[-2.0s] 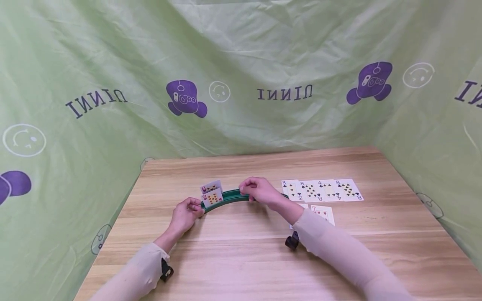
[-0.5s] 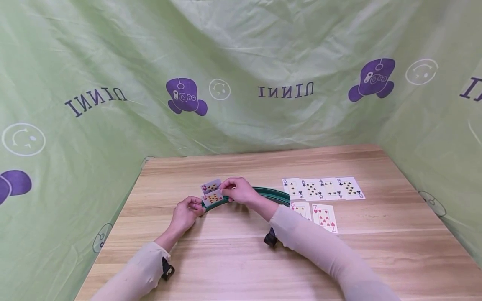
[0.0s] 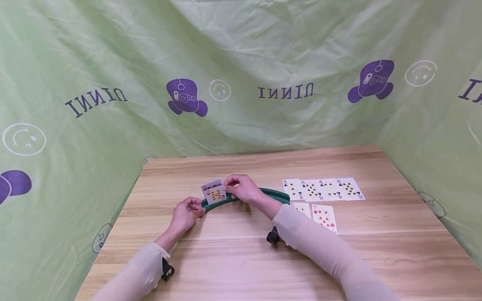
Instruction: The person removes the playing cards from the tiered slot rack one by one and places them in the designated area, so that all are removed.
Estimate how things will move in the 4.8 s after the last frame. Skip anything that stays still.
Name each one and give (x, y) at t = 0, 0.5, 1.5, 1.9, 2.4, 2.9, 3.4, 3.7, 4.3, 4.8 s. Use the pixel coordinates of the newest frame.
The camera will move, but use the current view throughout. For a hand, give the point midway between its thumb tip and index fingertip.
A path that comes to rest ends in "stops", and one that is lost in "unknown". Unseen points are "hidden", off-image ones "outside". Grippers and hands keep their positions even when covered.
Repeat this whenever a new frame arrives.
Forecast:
nine of hearts playing card: (215, 195) (226, 194) (255, 190) (266, 190) (284, 189) (303, 190) (319, 196) (329, 201) (344, 211) (345, 218)
right hand: (223, 188) (232, 186) (261, 180) (274, 179) (294, 177) (313, 180) (330, 186) (340, 190) (354, 201) (355, 207)

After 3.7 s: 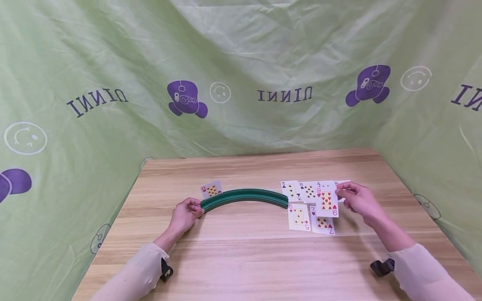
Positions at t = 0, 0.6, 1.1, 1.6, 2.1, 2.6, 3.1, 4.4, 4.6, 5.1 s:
nine of hearts playing card: (327, 201) (341, 211) (343, 219) (340, 218) stops
right hand: (338, 191) (352, 203) (352, 208) (350, 205) (342, 198) (325, 193) (309, 191) (260, 182) (254, 181) (241, 182)

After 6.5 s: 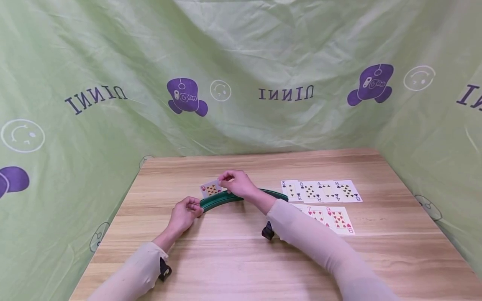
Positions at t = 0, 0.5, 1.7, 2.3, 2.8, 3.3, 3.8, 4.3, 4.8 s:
eight of hearts playing card: (212, 189) (213, 186) (242, 183) (260, 184) (275, 185) (291, 188) (305, 191) (318, 196) (332, 201)
right hand: (218, 183) (220, 179) (249, 174) (268, 173) (284, 174) (300, 178) (314, 180) (329, 185) (342, 188)

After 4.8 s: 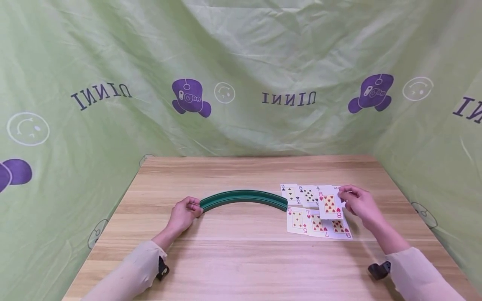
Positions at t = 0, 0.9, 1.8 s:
eight of hearts playing card: (331, 205) (352, 213) (360, 224)
right hand: (341, 193) (362, 201) (371, 212)

